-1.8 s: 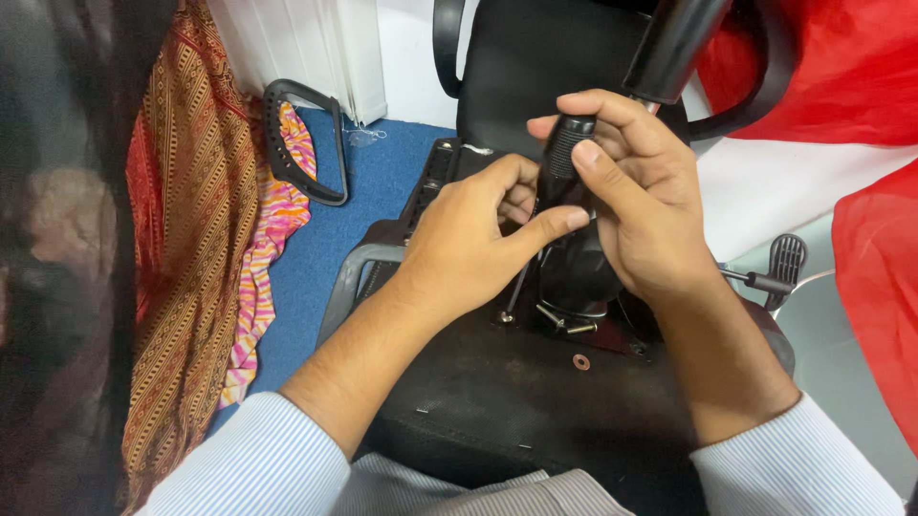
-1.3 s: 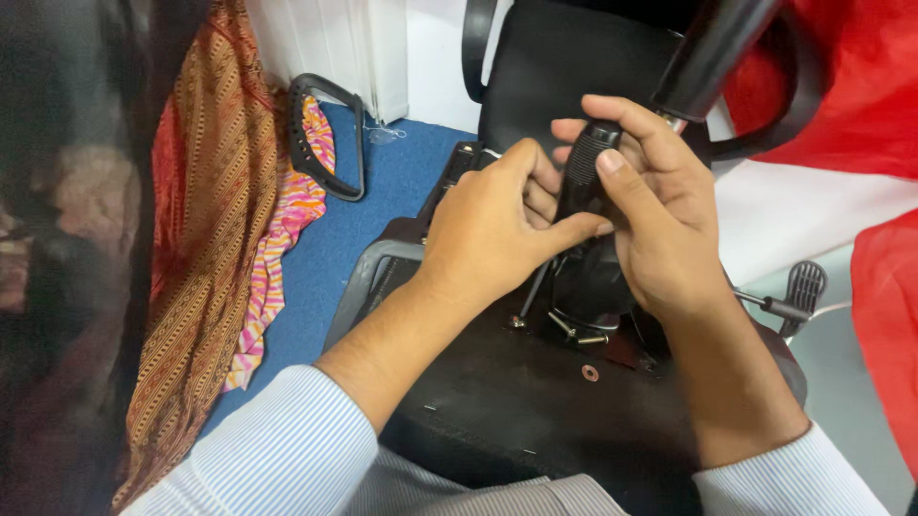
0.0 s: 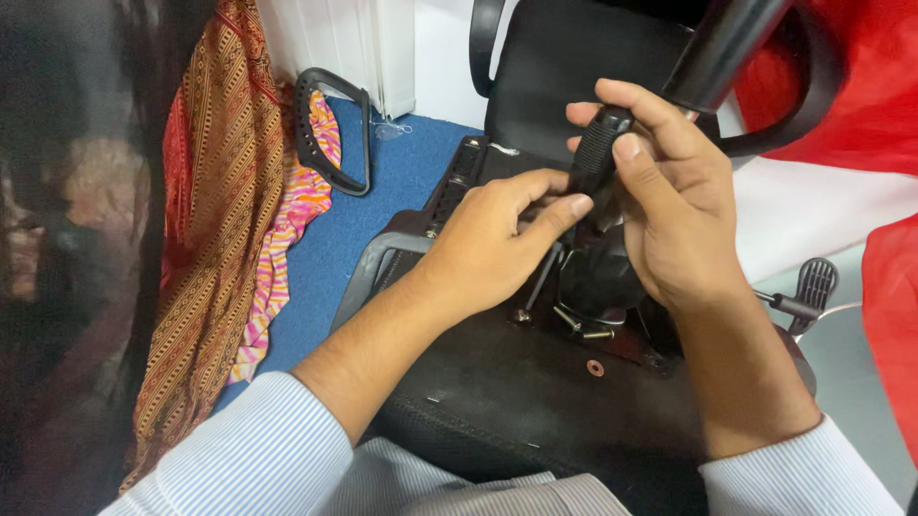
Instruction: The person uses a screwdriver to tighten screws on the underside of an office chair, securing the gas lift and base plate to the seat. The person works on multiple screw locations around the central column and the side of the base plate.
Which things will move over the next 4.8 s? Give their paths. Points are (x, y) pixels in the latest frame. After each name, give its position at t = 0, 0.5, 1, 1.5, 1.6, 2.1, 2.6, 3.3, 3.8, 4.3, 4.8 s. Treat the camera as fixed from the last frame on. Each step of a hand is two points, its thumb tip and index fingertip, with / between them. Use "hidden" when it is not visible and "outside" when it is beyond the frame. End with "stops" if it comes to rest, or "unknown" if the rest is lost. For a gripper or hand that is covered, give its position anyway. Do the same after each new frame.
left hand: (589, 205)/(585, 191) (598, 234)/(551, 209) (603, 245)/(559, 218) (597, 208)/(593, 207) (605, 221)/(584, 206) (619, 235)/(543, 221) (602, 237)/(561, 224) (592, 213)/(587, 197) (616, 231)/(553, 215) (599, 214)/(587, 193) (611, 232)/(557, 206)
right hand: (623, 147)/(608, 96) (624, 152)/(603, 105) (621, 159)/(608, 113) (621, 157)/(609, 109) (610, 152)/(612, 105) (597, 157)/(604, 103) (603, 152)/(616, 85) (631, 151)/(619, 98) (626, 159)/(620, 112) (632, 151)/(625, 96) (607, 154)/(620, 100)

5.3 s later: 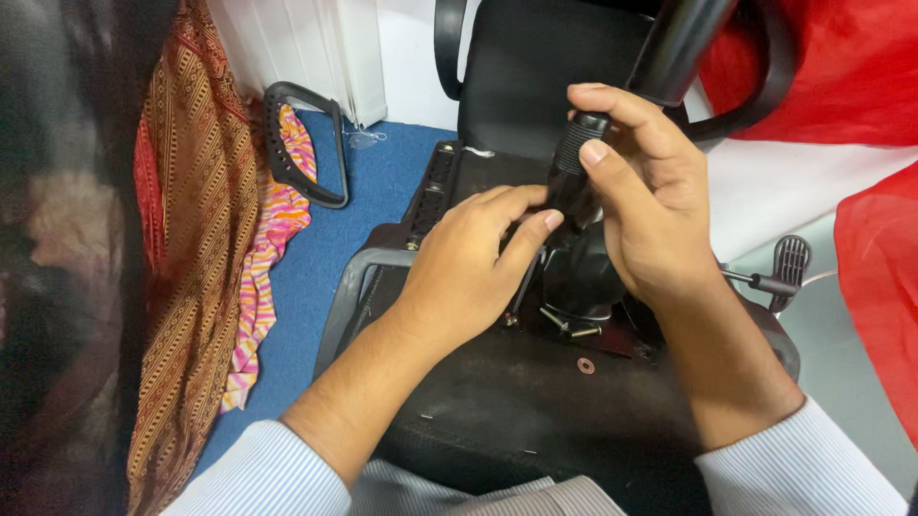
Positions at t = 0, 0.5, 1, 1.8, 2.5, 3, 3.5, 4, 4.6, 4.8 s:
silver screw: (509, 320) (513, 319) (525, 323) (533, 325) (535, 331) (538, 331) (535, 327) (537, 325) stops
left hand: (564, 213)/(558, 192) (585, 242)/(542, 219) (574, 239)/(557, 213) (584, 125)/(605, 106) (619, 171)/(549, 139) (633, 75)/(640, 90) (658, 126)/(617, 154) (640, 160)/(629, 143) (655, 133)/(623, 166) (562, 89)/(614, 142)
right hand: (586, 149)/(582, 105) (605, 142)/(589, 101) (575, 170)/(584, 82) (569, 182)/(622, 60) (532, 233)/(560, 110) (541, 232)/(570, 96) (540, 219)/(549, 129) (540, 236)/(593, 69) (539, 239)/(566, 88) (546, 236)/(556, 89)

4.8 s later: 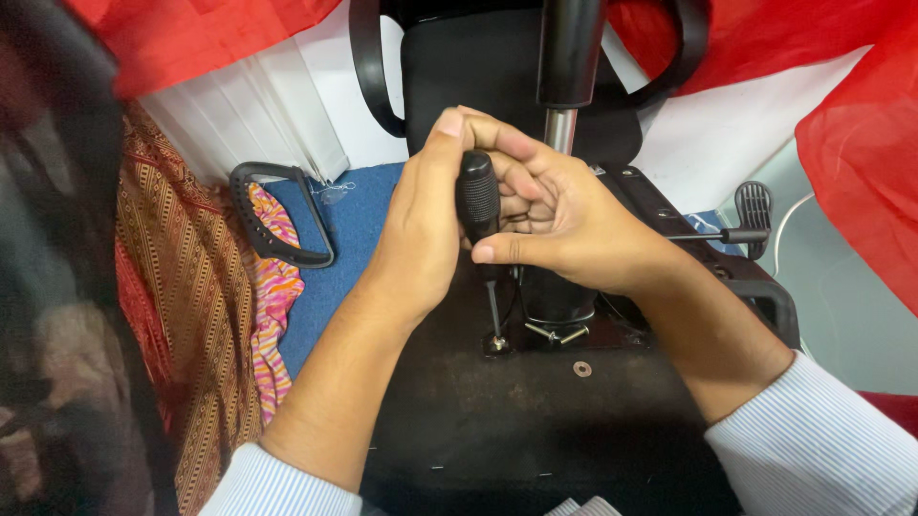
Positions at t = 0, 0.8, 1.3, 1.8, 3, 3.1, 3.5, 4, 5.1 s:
left hand: (447, 124)/(514, 156) (547, 162)/(481, 174) (481, 131)/(520, 146) (537, 161)/(484, 165) (564, 154)/(476, 168) (560, 143)/(474, 163) (493, 114)/(530, 114) (556, 154)/(446, 173) (560, 155)/(478, 170)
right hand: (479, 258)/(453, 120) (486, 248)/(469, 114) (482, 255)/(474, 103) (486, 235)/(493, 86) (468, 263)/(437, 159) (469, 261)/(439, 166) (487, 251)/(457, 148) (478, 253)/(463, 119) (475, 251)/(450, 122)

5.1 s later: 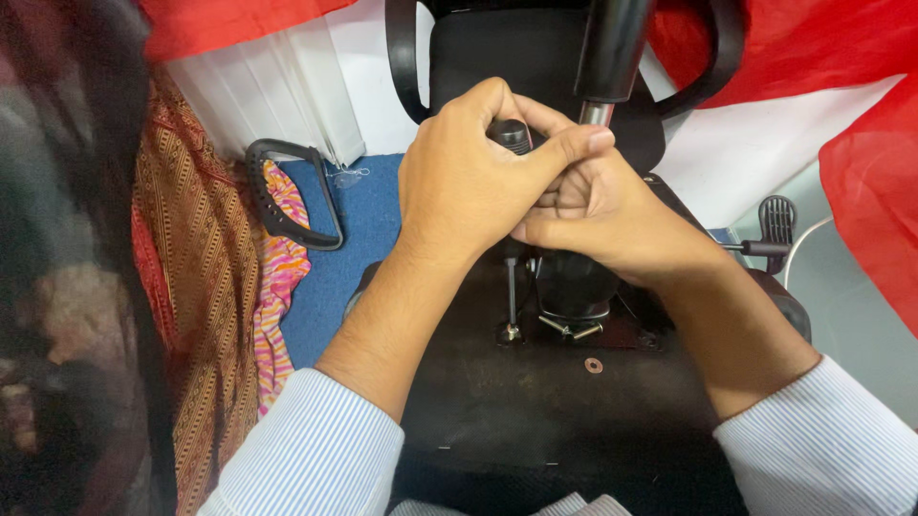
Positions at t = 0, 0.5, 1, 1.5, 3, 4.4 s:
left hand: (605, 138)/(519, 151) (526, 109)/(569, 119) (585, 127)/(523, 149) (524, 108)/(548, 125) (589, 141)/(490, 131) (557, 129)/(536, 114)
right hand: (511, 228)/(495, 102) (522, 228)/(501, 133) (518, 217)/(502, 95) (516, 227)/(505, 95) (509, 225)/(513, 91) (505, 217)/(490, 115)

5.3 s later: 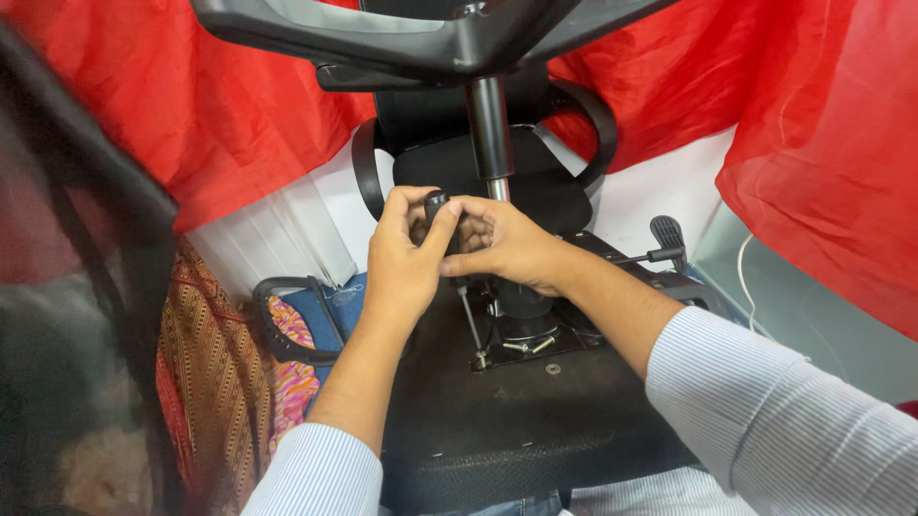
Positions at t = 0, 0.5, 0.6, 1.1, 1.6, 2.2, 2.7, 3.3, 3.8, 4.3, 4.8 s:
silver screw: (482, 360) (481, 348) (476, 351) (473, 342) (470, 338) (462, 338) (454, 332) (462, 336) (457, 336) stops
left hand: (456, 208)/(438, 199) (415, 198)/(441, 183) (428, 198)/(447, 190) (475, 213)/(430, 219) (451, 207)/(453, 194) (485, 209)/(440, 216) (473, 202)/(461, 191) (461, 204)/(465, 189) (474, 205)/(449, 183) (475, 210)/(436, 216) (429, 195)/(450, 182)
right hand: (442, 270)/(425, 221) (447, 267)/(430, 202) (450, 268)/(435, 202) (454, 264)/(429, 209) (457, 280)/(438, 221) (458, 265)/(443, 245) (460, 266)/(441, 233) (468, 267)/(446, 238) (464, 260)/(449, 238) (459, 269)/(449, 242) (464, 263)/(440, 235)

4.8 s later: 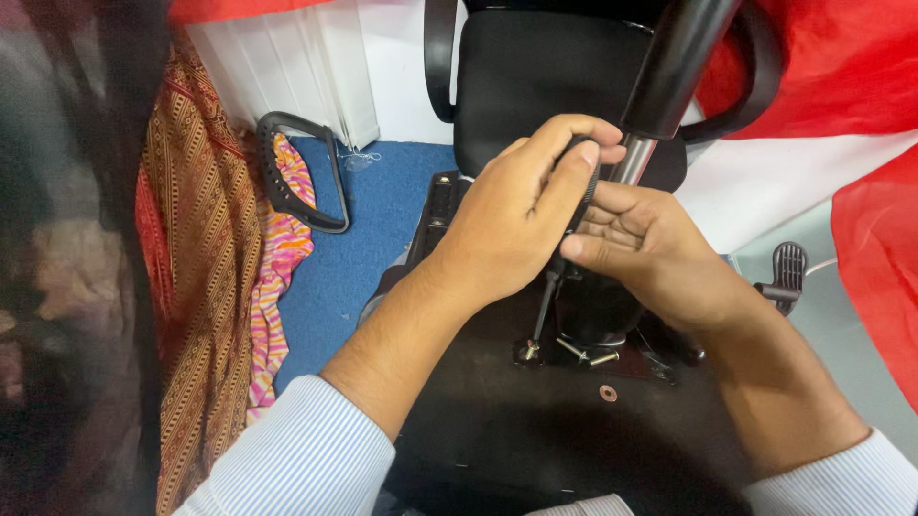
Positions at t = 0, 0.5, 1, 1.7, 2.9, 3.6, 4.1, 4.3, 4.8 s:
black-handled screwdriver: (564, 239) (563, 240) (571, 236) (570, 233) (593, 234) (593, 231) (591, 231) (595, 234) (598, 238)
left hand: (593, 147)/(616, 128) (623, 148)/(630, 137) (648, 189)/(604, 164) (650, 188)/(585, 147) (547, 371)/(528, 343) (533, 361)/(535, 345) (545, 361)/(527, 348) (549, 362)/(526, 346) (549, 374)/(527, 342)
right hand: (567, 246)/(541, 190) (570, 241)/(553, 186) (570, 235)/(567, 195) (565, 229)/(573, 204) (624, 195)/(639, 132) (635, 182)/(640, 110) (631, 186)/(638, 122) (620, 183)/(637, 118) (634, 174)/(649, 131)

